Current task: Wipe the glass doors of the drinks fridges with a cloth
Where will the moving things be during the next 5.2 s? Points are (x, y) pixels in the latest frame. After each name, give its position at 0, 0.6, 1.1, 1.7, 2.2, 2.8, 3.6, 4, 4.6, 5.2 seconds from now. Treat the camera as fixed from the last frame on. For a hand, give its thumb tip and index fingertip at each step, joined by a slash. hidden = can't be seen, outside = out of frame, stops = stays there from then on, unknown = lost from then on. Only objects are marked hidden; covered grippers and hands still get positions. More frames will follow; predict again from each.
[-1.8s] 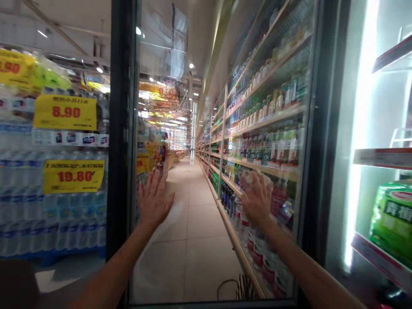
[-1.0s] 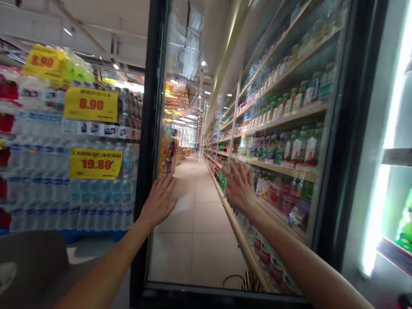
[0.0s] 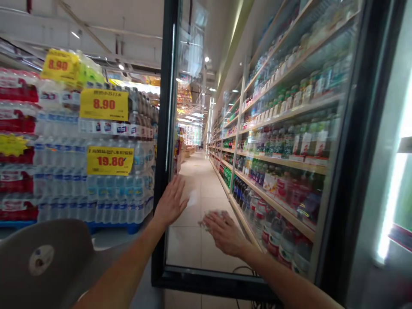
crumpled whitish cloth: (212, 220) (230, 188) (298, 180) (276, 190) (248, 195) (286, 182) (326, 200) (280, 198) (262, 185) (246, 173)
left hand: (187, 197)/(185, 181) (195, 193)/(188, 176) (195, 194)/(189, 179) (195, 193)/(188, 178) (194, 194)/(189, 179) stops
right hand: (212, 231)/(203, 221) (222, 206)/(216, 194) (282, 186)/(288, 172) (264, 199)/(263, 185) (248, 201)/(244, 188) (272, 190)/(276, 178) (307, 202)/(319, 189) (265, 207)/(268, 192) unknown

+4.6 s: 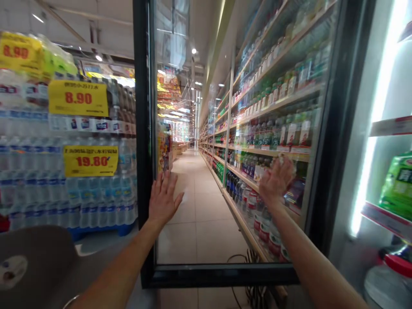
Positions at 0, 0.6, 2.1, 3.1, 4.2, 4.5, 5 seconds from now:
crumpled whitish cloth: (251, 176) (234, 164) (198, 166) (243, 147) (275, 159) (311, 150) (270, 134)
left hand: (182, 191)/(177, 175) (181, 192)/(177, 174) (161, 193)/(165, 176) unknown

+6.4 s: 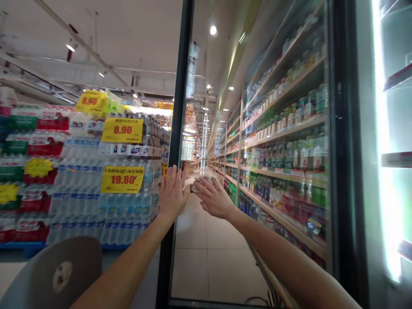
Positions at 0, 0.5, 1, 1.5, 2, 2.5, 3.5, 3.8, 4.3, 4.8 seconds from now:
crumpled whitish cloth: (203, 186) (256, 197) (274, 196) (280, 200) (262, 207) (286, 215) (285, 203) (269, 210) (285, 201) (284, 200)
left hand: (187, 185)/(181, 168) (224, 193)/(221, 177) (223, 193)/(221, 177) (223, 192)/(221, 176) (218, 204)/(218, 188) stops
right hand: (200, 201)/(192, 191) (250, 205)/(244, 193) (262, 207)/(262, 192) (265, 210)/(268, 194) (251, 217)/(252, 201) (271, 226)/(275, 211) (269, 214)/(273, 200) (259, 220)/(256, 206) (274, 211)/(272, 196) (274, 211)/(272, 197)

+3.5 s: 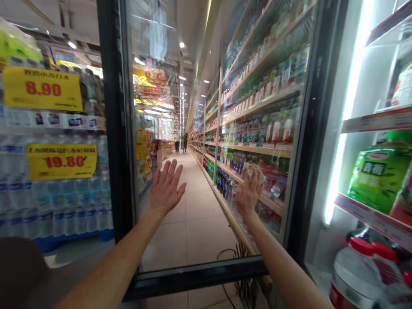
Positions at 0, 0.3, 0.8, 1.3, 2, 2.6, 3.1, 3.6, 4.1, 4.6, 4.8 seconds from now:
crumpled whitish cloth: (254, 174) (238, 182) (254, 172) (253, 171) (261, 170) (283, 194) (287, 170) (283, 152) (267, 152) (263, 145) (249, 145)
right hand: (239, 186)/(243, 172) (229, 193)/(226, 180) (243, 183)/(243, 169) (243, 182)/(242, 170) (246, 179)/(249, 165) (270, 197)/(281, 184) (274, 171)/(282, 160) (268, 155)/(276, 142) (254, 160)/(257, 146) (247, 154)/(250, 139) (235, 154)/(239, 139)

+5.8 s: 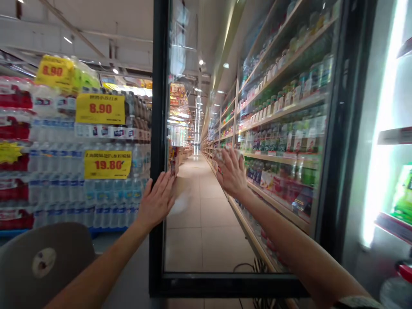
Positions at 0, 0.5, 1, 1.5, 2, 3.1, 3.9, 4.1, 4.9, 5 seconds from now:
crumpled whitish cloth: (227, 156) (203, 158) (202, 166) (233, 141) (233, 133) (284, 138) (308, 160) (247, 171) (303, 183) (291, 183)
left hand: (176, 194)/(176, 176) (174, 195)/(171, 177) (175, 195)/(172, 177) (192, 166)/(186, 148) (193, 167)/(187, 147) (193, 166)/(187, 147) (193, 166)/(187, 147) (193, 167)/(187, 148) stops
right hand: (217, 175)/(214, 159) (194, 173)/(189, 159) (197, 184)/(189, 172) (222, 154)/(218, 139) (221, 147)/(219, 131) (270, 145)/(273, 132) (293, 162)/(302, 149) (242, 181)/(237, 168) (291, 187)/(297, 173) (278, 188)/(286, 174)

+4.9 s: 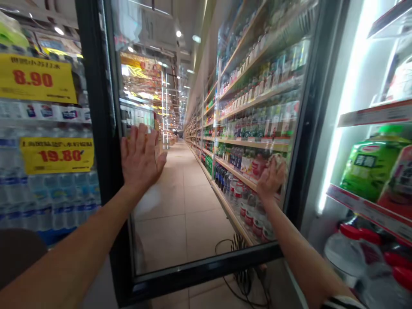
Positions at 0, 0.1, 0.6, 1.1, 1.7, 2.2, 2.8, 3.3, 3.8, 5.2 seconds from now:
crumpled whitish cloth: (276, 165) (265, 165) (263, 170) (258, 171) (233, 172) (239, 173) (212, 178) (271, 175) (262, 175) (207, 190)
left hand: (168, 153)/(154, 130) (167, 152)/(154, 130) (167, 152)/(154, 130) (166, 152)/(154, 131) (165, 152)/(154, 131) (166, 153)/(154, 130) (164, 152)/(153, 130) (184, 187)/(182, 170) stops
right hand: (265, 168)/(271, 155) (253, 170)/(261, 157) (251, 178)/(259, 163) (244, 178)/(253, 164) (220, 182)/(224, 166) (227, 182)/(231, 167) (208, 188)/(208, 173) (255, 181)/(261, 168) (249, 184)/(253, 171) (206, 203)/(199, 193)

